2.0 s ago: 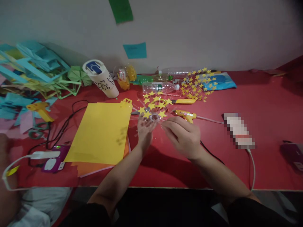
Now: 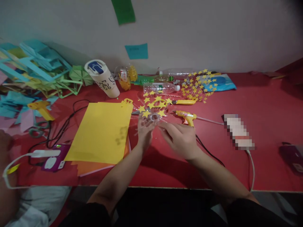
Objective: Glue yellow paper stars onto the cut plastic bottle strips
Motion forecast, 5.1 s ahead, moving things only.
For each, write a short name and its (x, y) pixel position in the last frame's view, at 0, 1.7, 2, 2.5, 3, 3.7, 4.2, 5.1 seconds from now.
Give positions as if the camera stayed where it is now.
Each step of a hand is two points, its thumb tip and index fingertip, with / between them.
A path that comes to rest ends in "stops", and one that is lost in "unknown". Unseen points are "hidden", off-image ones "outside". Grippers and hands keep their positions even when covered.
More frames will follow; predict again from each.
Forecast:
cut clear plastic bottle with star-tipped strips: (154, 110) (159, 110) (156, 109) (156, 109) (153, 119) (153, 122) stops
right hand: (163, 127)/(158, 127) (166, 126)/(162, 130) (164, 127)/(162, 127) (185, 102)/(186, 100) (167, 121)/(169, 112) (165, 126)/(165, 118) (185, 121)/(182, 120) (179, 124)/(179, 127)

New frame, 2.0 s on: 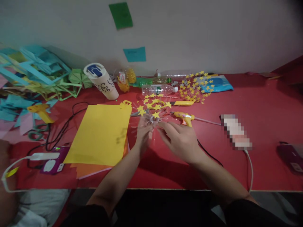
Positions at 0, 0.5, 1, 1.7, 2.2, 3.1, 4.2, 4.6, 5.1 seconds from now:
cut clear plastic bottle with star-tipped strips: (153, 110) (154, 110) (152, 120) (151, 124) stops
left hand: (158, 122)/(150, 116) (156, 120)/(152, 114) (151, 129)/(147, 124) (134, 133)/(134, 117) (128, 121)/(123, 114) unknown
right hand: (162, 128)/(159, 128) (182, 104)/(183, 101) (166, 123)/(167, 113) (164, 128)/(163, 120) (183, 122)/(180, 121) (177, 125)/(177, 128) (171, 143)/(170, 147) (200, 132)/(196, 130) (198, 125)/(199, 128)

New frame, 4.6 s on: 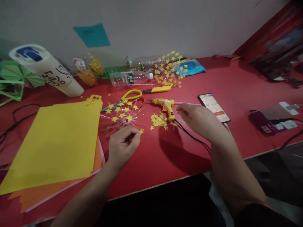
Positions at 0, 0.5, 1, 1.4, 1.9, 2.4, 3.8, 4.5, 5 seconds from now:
yellow hot glue gun: (166, 104) (166, 104) (168, 106) (172, 108) (169, 128) (168, 129) (176, 113) (169, 104) (169, 105)
yellow paper star: (142, 131) (143, 132) (144, 133) (136, 130) (132, 127) (132, 127) (133, 129) (141, 136) (138, 136)
left hand: (137, 133)/(138, 141) (139, 133)/(140, 141) (139, 134)/(141, 142) (132, 131)/(134, 140) (127, 129)/(131, 137) (128, 129)/(130, 136) (128, 131)/(132, 137) (139, 138)/(139, 141) (135, 137)/(136, 139)

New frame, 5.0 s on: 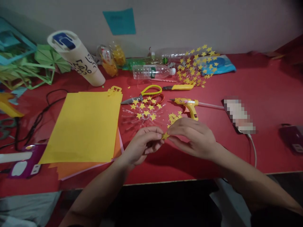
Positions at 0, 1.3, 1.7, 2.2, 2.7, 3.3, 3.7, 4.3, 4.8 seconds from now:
yellow paper star: (165, 136) (162, 119) (161, 118) hidden hidden (159, 117) stops
left hand: (163, 137)/(161, 138) (152, 119)/(158, 115) (152, 120)/(159, 117) (152, 120)/(160, 118) (154, 119)/(159, 117) (153, 116)/(157, 118) (152, 118)/(156, 118) (153, 118)/(158, 113) (153, 122)/(157, 112)
right hand: (169, 138)/(167, 139) (165, 117)/(164, 121) (164, 115)/(163, 120) (164, 114)/(163, 119) (163, 114)/(162, 117) (163, 120)/(160, 118) (162, 119)/(159, 119) (172, 106)/(168, 108) (171, 108)/(167, 108)

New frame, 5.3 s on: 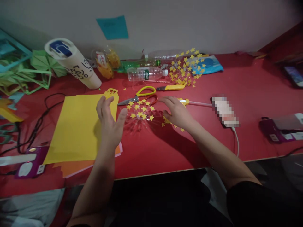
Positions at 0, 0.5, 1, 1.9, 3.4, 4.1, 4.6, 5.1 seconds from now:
yellow hot glue gun: (182, 102) (182, 102) (182, 102) (182, 102) (182, 102) (186, 97) (179, 107) (175, 116)
yellow paper star: hidden hidden hidden hidden (158, 123) (147, 113) (143, 111) (142, 111)
left hand: (126, 110)/(116, 98) (125, 101)/(126, 97) (126, 94)/(127, 93) (129, 105)/(132, 101) (153, 124)/(154, 130) (143, 115)/(144, 120) (139, 113)/(141, 118) (139, 112)/(141, 116)
right hand: (166, 110)/(157, 103) (159, 119)/(155, 120) (155, 126)/(150, 126) (162, 122)/(161, 122) (173, 115)/(169, 118) (184, 103)/(186, 104) (169, 117)/(168, 117) (166, 121)/(163, 120)

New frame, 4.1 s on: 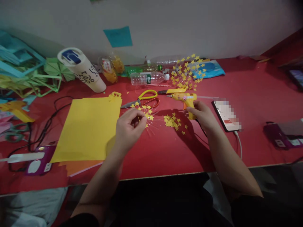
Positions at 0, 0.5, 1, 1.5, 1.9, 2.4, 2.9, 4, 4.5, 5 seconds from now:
yellow hot glue gun: (187, 100) (178, 111) (175, 119) (174, 120) (174, 119) (174, 120) (182, 103) (175, 104) stops
yellow paper star: (147, 116) (144, 114) (143, 114) (142, 113) (143, 113) (142, 114) (141, 114) (152, 126) (156, 126) (153, 125)
left hand: (144, 118)/(145, 123) (140, 116)/(142, 120) (140, 115)/(142, 119) (139, 116)/(141, 119) (139, 115)/(141, 119) (139, 115)/(142, 118) (137, 116)/(139, 118) (147, 126)/(147, 129) (148, 127)/(151, 121) (149, 124)/(151, 122)
right hand: (185, 106)/(187, 107) (169, 120)/(168, 120) (166, 124)/(163, 123) (165, 124)/(161, 122) (164, 124)/(162, 124) (163, 125)/(164, 127) (179, 111)/(181, 109) (158, 126)/(154, 130) (158, 123)/(159, 127) (156, 124)/(157, 128)

